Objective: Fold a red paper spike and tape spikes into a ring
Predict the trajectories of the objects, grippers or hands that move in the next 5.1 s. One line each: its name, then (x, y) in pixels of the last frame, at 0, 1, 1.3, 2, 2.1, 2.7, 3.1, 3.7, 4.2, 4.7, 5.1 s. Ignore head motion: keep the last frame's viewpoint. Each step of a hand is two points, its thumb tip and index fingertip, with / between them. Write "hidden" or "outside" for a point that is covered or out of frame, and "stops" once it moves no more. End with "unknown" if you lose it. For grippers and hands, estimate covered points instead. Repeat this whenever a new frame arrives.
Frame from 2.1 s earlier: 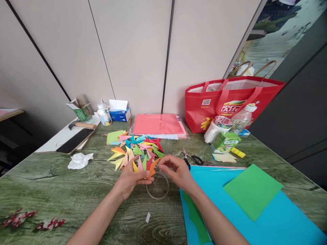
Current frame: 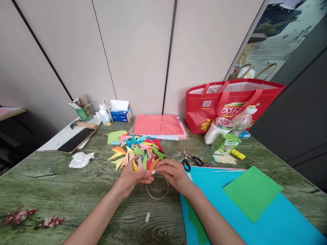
fan of multicolored paper spikes: (145, 167) (144, 162) (141, 161) (143, 162) (144, 163) (145, 165) stops
white tape backing strip: (153, 172) (153, 167) (152, 165) (153, 168) (153, 168) hidden hidden hidden hidden hidden hidden
left hand: (153, 172)/(141, 155) (152, 169)/(142, 153) (151, 167)/(135, 149) (152, 168)/(140, 153) stops
right hand: (160, 170)/(153, 172) (156, 171)/(151, 168) (157, 168)/(151, 166) (153, 168)/(152, 172) (154, 167)/(154, 168) (154, 171)/(152, 173) (155, 171)/(153, 175) (155, 174)/(153, 174) (155, 175)/(151, 175) (153, 177)/(147, 175) (153, 179)/(150, 179)

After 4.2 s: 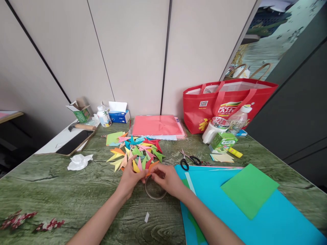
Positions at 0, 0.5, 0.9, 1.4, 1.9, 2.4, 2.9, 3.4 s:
fan of multicolored paper spikes: (144, 167) (144, 166) (145, 167) (144, 167) (143, 163) (144, 165) (142, 163) (124, 152)
left hand: (151, 169)/(139, 156) (150, 169)/(138, 154) (151, 172)/(139, 155) (151, 172)/(139, 154) (148, 169)/(133, 148) (149, 169)/(136, 149) (149, 168)/(139, 151) (134, 156)/(126, 148)
right hand: (153, 175)/(149, 175) (151, 177)/(145, 176) (152, 179)/(149, 179) (151, 179)/(148, 179) (151, 173)/(154, 175) (152, 171)/(152, 173) (153, 171)/(154, 174) (148, 209)/(145, 208)

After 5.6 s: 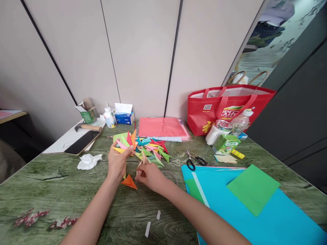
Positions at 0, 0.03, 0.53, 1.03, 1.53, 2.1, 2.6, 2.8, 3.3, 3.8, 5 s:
fan of multicolored paper spikes: (125, 143) (124, 143) (123, 141) (124, 141) (119, 141) (120, 141) (120, 142) (121, 142) (123, 142) (136, 148) (151, 157)
blue paper spike: hidden hidden hidden hidden hidden hidden hidden hidden (136, 142) (166, 153) (167, 156)
peach paper spike: (144, 161) (144, 161) (151, 170) (154, 172) stops
yellow paper spike: (124, 174) (124, 174) (124, 174) (124, 170) (126, 166) (128, 161) stops
left hand: (134, 145)/(122, 138) (134, 145)/(122, 138) (132, 145)/(123, 139) (133, 145)/(119, 136) (126, 142)/(115, 140) unknown
right hand: (137, 178)/(136, 176) (138, 180)/(136, 177) (151, 182)/(147, 175) (121, 186)/(122, 177) (139, 160)/(138, 158) (133, 159)/(129, 155) (138, 151)/(136, 150) (133, 149)/(131, 141) (136, 143)/(136, 139) (167, 149)/(164, 146) (161, 162)/(160, 159)

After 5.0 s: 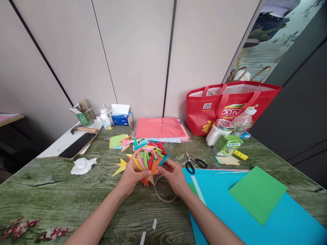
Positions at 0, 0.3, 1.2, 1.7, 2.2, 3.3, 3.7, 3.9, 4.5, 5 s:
blue paper spike: (163, 161) (162, 161) (163, 162) (162, 161) (161, 162) (159, 165) stops
right hand: (157, 168)/(156, 163) (156, 168)/(153, 165) (157, 167)/(158, 168) (158, 166)/(159, 167) (156, 168)/(157, 167) (161, 162)/(162, 171) (159, 164)/(160, 172) (158, 165)/(160, 174) (156, 168)/(154, 168) (155, 171)/(157, 176)

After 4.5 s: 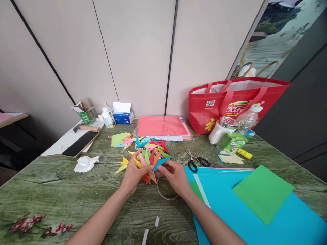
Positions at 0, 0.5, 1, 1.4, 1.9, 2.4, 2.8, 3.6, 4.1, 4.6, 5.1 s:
fan of multicolored paper spikes: (148, 160) (148, 161) (148, 161) (148, 161) (147, 160) (147, 160) (147, 160) (150, 164) (146, 164) (150, 168) (153, 170)
blue paper spike: (160, 163) (160, 165) (161, 164) (162, 164) (161, 163) (161, 162) (161, 162) (166, 169) (155, 177) (156, 185) (161, 186)
left hand: (154, 165)/(141, 148) (155, 167)/(142, 149) (155, 167)/(143, 149) (155, 168)/(144, 150) (155, 165)/(145, 154) (154, 165)/(145, 155) (155, 165)/(149, 158) (160, 171)/(150, 157) (153, 178)/(151, 152) (155, 184)/(158, 156) (160, 187)/(161, 159)
right hand: (158, 166)/(156, 166) (157, 169)/(159, 175) (156, 168)/(158, 173) (155, 170)/(161, 174) (155, 168)/(162, 170) (155, 167)/(160, 170) (155, 167)/(159, 170) (158, 166)/(161, 169) (177, 153)/(167, 156) (166, 159)/(164, 159) (165, 160)/(163, 162)

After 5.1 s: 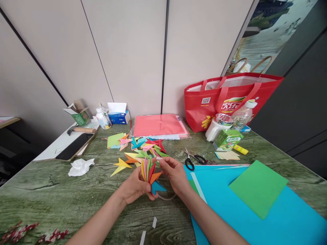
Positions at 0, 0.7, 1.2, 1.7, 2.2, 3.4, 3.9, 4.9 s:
fan of multicolored paper spikes: (148, 171) (140, 158) (142, 160) (143, 160) (144, 161) (145, 160) (146, 163) (141, 163)
blue paper spike: (157, 188) (152, 160) (155, 163) (156, 164) (156, 164) (154, 162) (156, 172) (157, 165)
small white tape piece: (158, 159) (153, 165) (152, 169) hidden hidden (152, 168) (154, 174) hidden
left hand: (155, 189)/(157, 160) (148, 164)/(144, 158) (151, 166)/(144, 153) (152, 167)/(144, 153) (152, 167)/(145, 154) (151, 167)/(150, 164) (155, 172)/(153, 168) (152, 170)/(149, 162)
right hand: (160, 161)/(159, 162) (155, 165)/(156, 169) (154, 169)/(156, 171) (154, 168)/(156, 171) (155, 169)/(156, 171) (155, 167)/(154, 172) (154, 175)/(155, 181) (155, 169)/(154, 170)

